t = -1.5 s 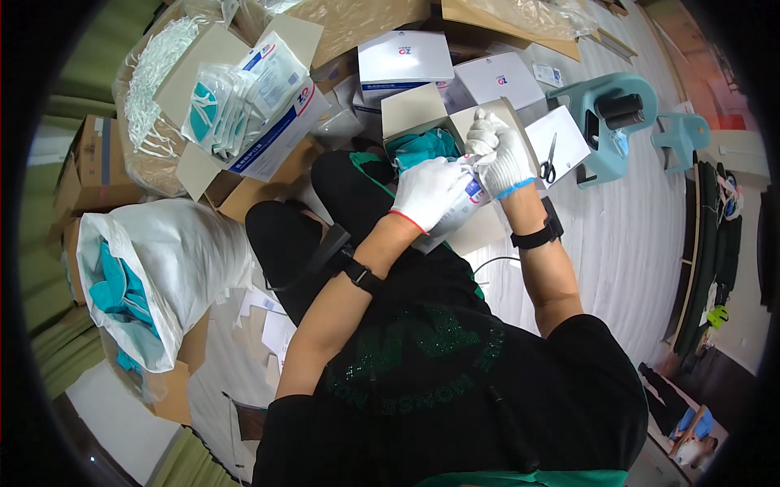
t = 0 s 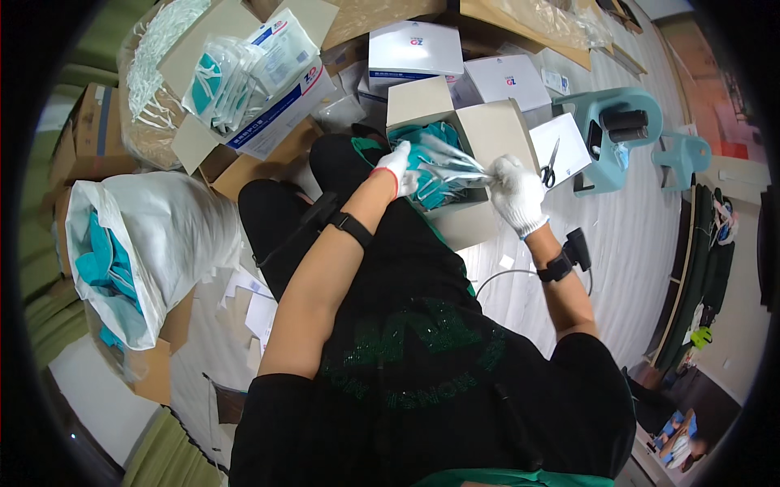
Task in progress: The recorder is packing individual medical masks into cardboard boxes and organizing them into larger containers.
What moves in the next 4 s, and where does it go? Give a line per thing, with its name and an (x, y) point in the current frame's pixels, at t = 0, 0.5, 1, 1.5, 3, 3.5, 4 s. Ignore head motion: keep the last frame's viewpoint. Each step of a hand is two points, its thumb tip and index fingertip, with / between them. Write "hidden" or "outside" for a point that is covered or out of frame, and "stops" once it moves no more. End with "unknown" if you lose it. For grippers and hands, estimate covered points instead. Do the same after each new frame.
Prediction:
clear printed plastic mask wrapper: (448, 164) (462, 140) (471, 168) (495, 162) (567, 100) outside hidden
teal face mask: (433, 170) (457, 146) (463, 175) (482, 174) (449, 164) hidden hidden
left hand: (406, 145)/(410, 161) (380, 154)/(385, 159) (393, 161)/(398, 166) (402, 163)/(405, 164) (438, 175)/(429, 170) (345, 184)/(344, 179) (227, 137)/(222, 131)
right hand: (495, 178)/(494, 176) (482, 164)/(494, 171) (498, 178)/(505, 181) (520, 184)/(526, 188) (587, 142)/(589, 147) outside outside/(332, 2)

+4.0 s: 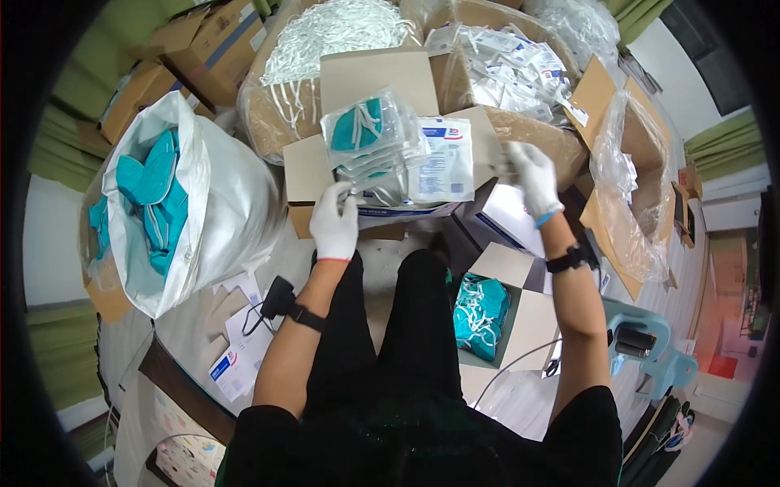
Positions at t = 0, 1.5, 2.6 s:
sealed mask packet with printed back: (368, 134) (377, 372) (355, 381)
left hand: (348, 196)/(347, 186) (402, 348)/(386, 331) (347, 351)/(341, 352)
right hand: (513, 144)/(505, 147) (392, 333)/(404, 319) (350, 287)/(345, 305)

